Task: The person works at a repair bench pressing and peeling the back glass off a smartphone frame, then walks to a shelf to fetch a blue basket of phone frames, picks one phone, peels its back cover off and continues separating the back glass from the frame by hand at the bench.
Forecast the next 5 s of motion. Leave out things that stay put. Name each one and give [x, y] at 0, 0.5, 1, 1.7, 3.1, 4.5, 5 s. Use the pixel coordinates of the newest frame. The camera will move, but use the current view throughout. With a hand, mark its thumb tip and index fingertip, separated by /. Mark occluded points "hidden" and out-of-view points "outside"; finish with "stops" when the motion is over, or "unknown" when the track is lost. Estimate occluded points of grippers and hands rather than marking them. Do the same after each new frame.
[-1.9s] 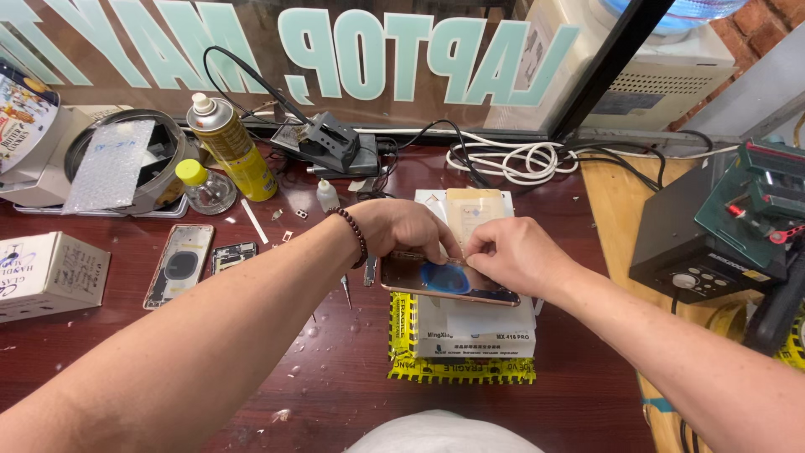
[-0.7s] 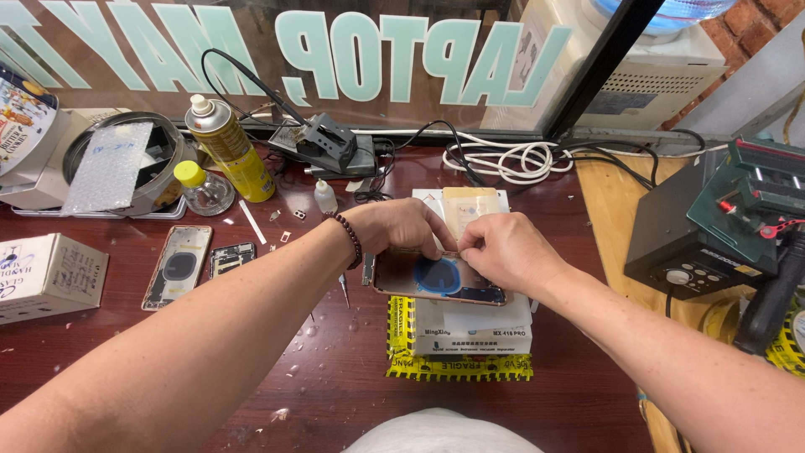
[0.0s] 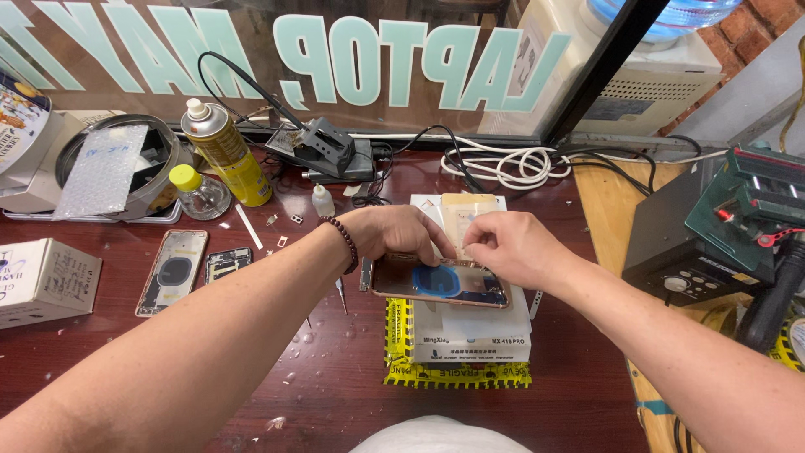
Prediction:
phone frame with blue-edged coil: [440, 281] [445, 282] [459, 283] [460, 285] [466, 282] hidden hidden
left hand: [435, 268]/[453, 262] [437, 262]/[449, 254] [449, 261]/[457, 253] [449, 258]/[459, 252] [423, 158]/[430, 169] outside unknown
right hand: [472, 249]/[472, 246] [505, 223]/[508, 221] [499, 221]/[501, 218] [499, 215]/[500, 216] [500, 125]/[458, 147] outside unknown

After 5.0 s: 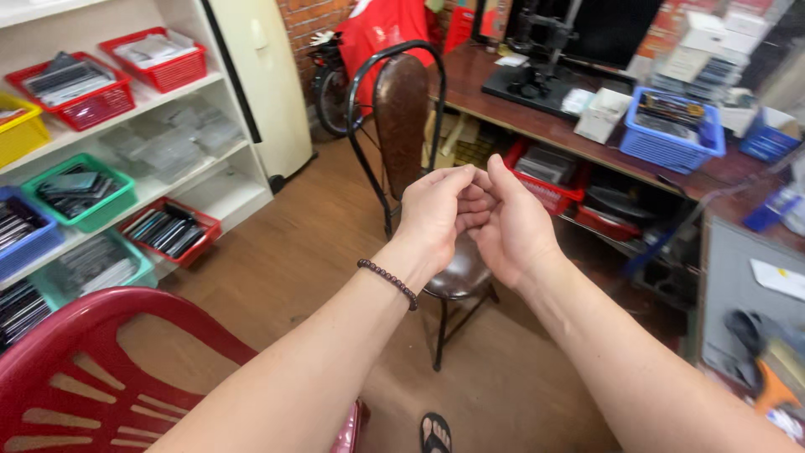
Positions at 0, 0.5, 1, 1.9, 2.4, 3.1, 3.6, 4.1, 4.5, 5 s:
blue basket of phone frames: [18, 232] [18, 232] [18, 232] [18, 232] [18, 232] [18, 227] [36, 238] outside outside outside
left hand: [469, 166]/[478, 176] [334, 99]/[346, 105] [194, 103]/[206, 104] outside [15, 267]/[20, 261] outside/[9, 261] outside outside outside outside
right hand: [500, 156]/[464, 172] [353, 79]/[332, 103] [204, 82]/[195, 104] outside [68, 259]/[55, 266] [71, 256]/[59, 265] [106, 268]/[99, 273] [49, 277]/[57, 280] outside outside

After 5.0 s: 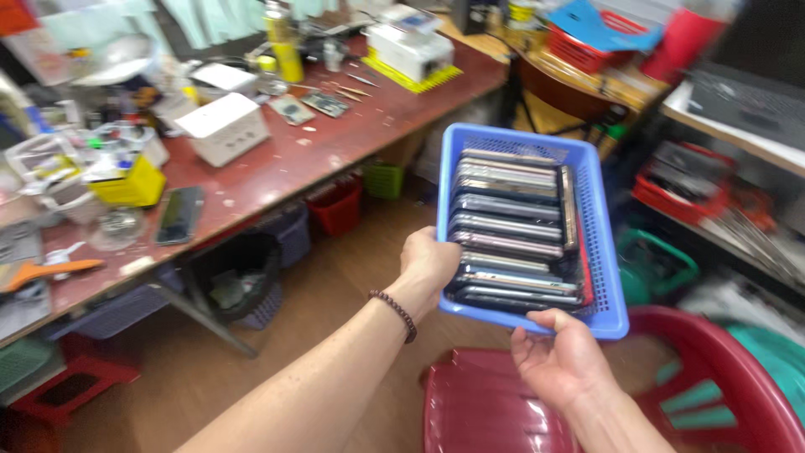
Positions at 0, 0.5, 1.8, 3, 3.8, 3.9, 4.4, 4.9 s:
blue basket of phone frames: [528, 228] [317, 128] [238, 104] [229, 65] stops
white cardboard box with handwriting: [224, 128] [224, 128] [52, 92] [77, 97] stops
rose-gold iPhone housing with tape label: hidden hidden hidden hidden [255, 185] [247, 176] [204, 82] [214, 73]
left hand: [455, 252]/[460, 239] [290, 177]/[284, 169] [89, 129]/[18, 136] [232, 218]/[233, 219] [229, 203]/[220, 197] [222, 203]/[211, 195] [183, 89]/[181, 85] [196, 66]/[195, 61]
right hand: [532, 310]/[531, 308] [378, 210]/[376, 212] [308, 179]/[309, 183] [279, 178]/[278, 180] [261, 171]/[263, 176] [249, 155]/[251, 161] [230, 71]/[220, 84] [238, 74]/[233, 85]

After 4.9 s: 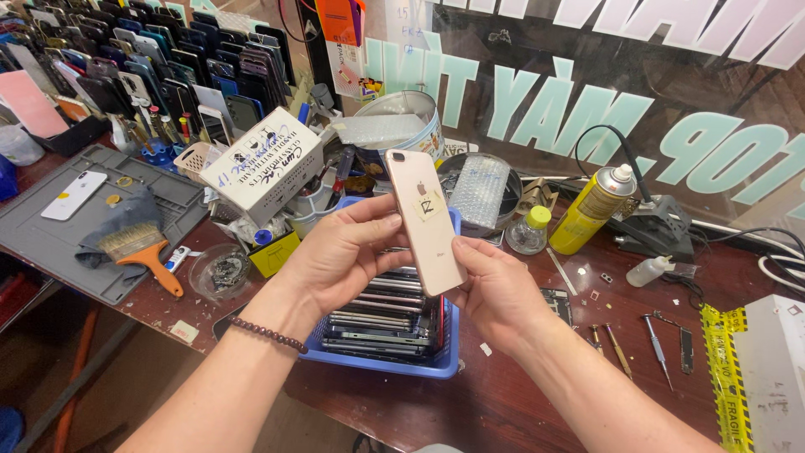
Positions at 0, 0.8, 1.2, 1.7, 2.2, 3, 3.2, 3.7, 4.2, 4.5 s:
rose-gold iPhone housing with tape label: [424, 223] [424, 226] [402, 219] [401, 213] [403, 213] [400, 247] [400, 249] [386, 227] [389, 237] [391, 235]
left hand: [395, 217]/[413, 200] [408, 217]/[419, 206] [393, 194]/[379, 177] [388, 196]/[382, 184] [384, 192]/[410, 198] [381, 199]/[442, 206] [381, 201]/[441, 209] [367, 198]/[404, 198] [365, 217]/[394, 221] [359, 205]/[394, 220]
right hand: [458, 238]/[444, 240] [437, 250]/[427, 260] [428, 249]/[431, 249] [405, 253]/[414, 252] [383, 262]/[401, 252] [466, 194]/[444, 189] [465, 199]/[443, 195] [406, 283]/[408, 250] [412, 260]/[415, 249] [415, 264]/[416, 247]

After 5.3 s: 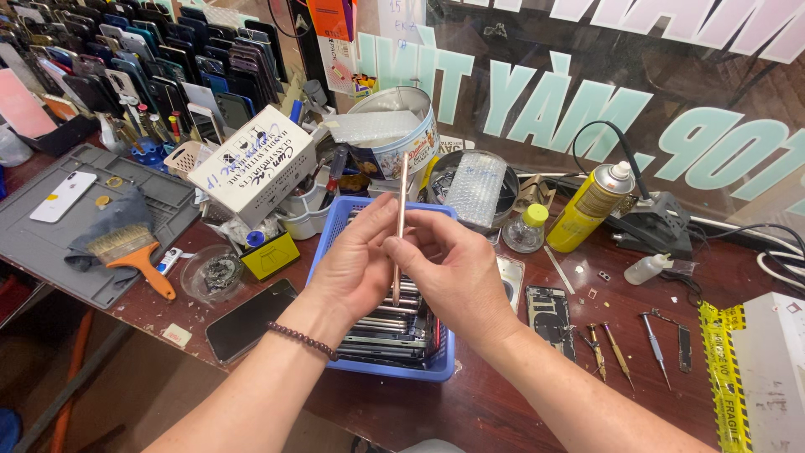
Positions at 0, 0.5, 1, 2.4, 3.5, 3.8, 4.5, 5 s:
rose-gold iPhone housing with tape label: [400, 229] [405, 235] [403, 237] [419, 256] [422, 246] [420, 245] [426, 245] [419, 240]
left hand: [389, 200]/[401, 198] [395, 212]/[406, 198] [391, 210]/[399, 192] [442, 243]/[446, 212] [440, 227]/[434, 202] [433, 229]/[400, 188] [426, 224]/[439, 208] [391, 205]/[402, 196]
right hand: [395, 246]/[397, 221] [399, 254]/[399, 231] [397, 262]/[417, 190] [459, 201]/[450, 182] [445, 208]/[443, 201] [454, 207]/[451, 206] [448, 222]/[434, 218] [461, 209]/[456, 208]

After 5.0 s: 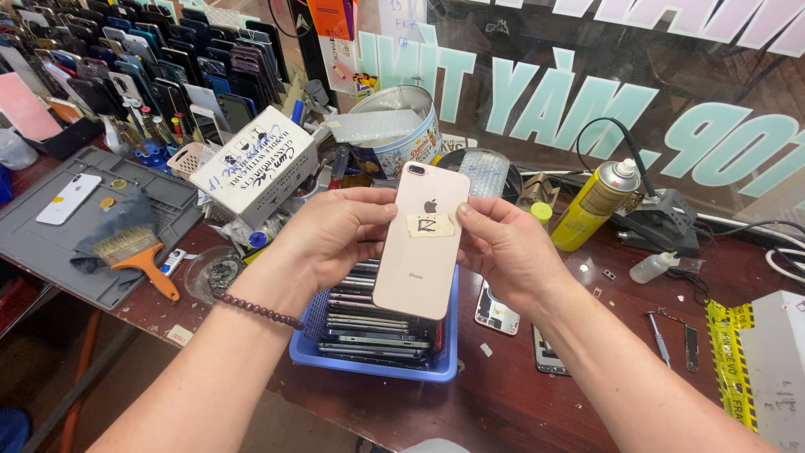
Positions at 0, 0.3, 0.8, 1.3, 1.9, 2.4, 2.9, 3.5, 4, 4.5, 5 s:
rose-gold iPhone housing with tape label: [421, 240] [431, 225] [445, 207] [453, 227] [433, 229] [433, 231] [420, 214] [421, 213] [395, 207] [443, 239] [450, 269]
left hand: [394, 205]/[405, 195] [405, 209]/[412, 198] [410, 219]/[418, 205] [440, 192]/[455, 176] [397, 210]/[400, 208] [397, 227]/[409, 228] [410, 198]/[427, 205] [415, 195]/[429, 199] [396, 173]/[434, 191] [350, 256]/[355, 252] [337, 293]/[346, 286]
right hand: [464, 208]/[459, 207] [470, 202]/[460, 197] [477, 188]/[472, 177] [451, 208]/[446, 206] [462, 216]/[451, 228] [465, 209]/[451, 213] [423, 226]/[425, 186] [421, 234]/[427, 184] [447, 181]/[439, 166] [457, 226]/[454, 232] [457, 244]/[446, 253]

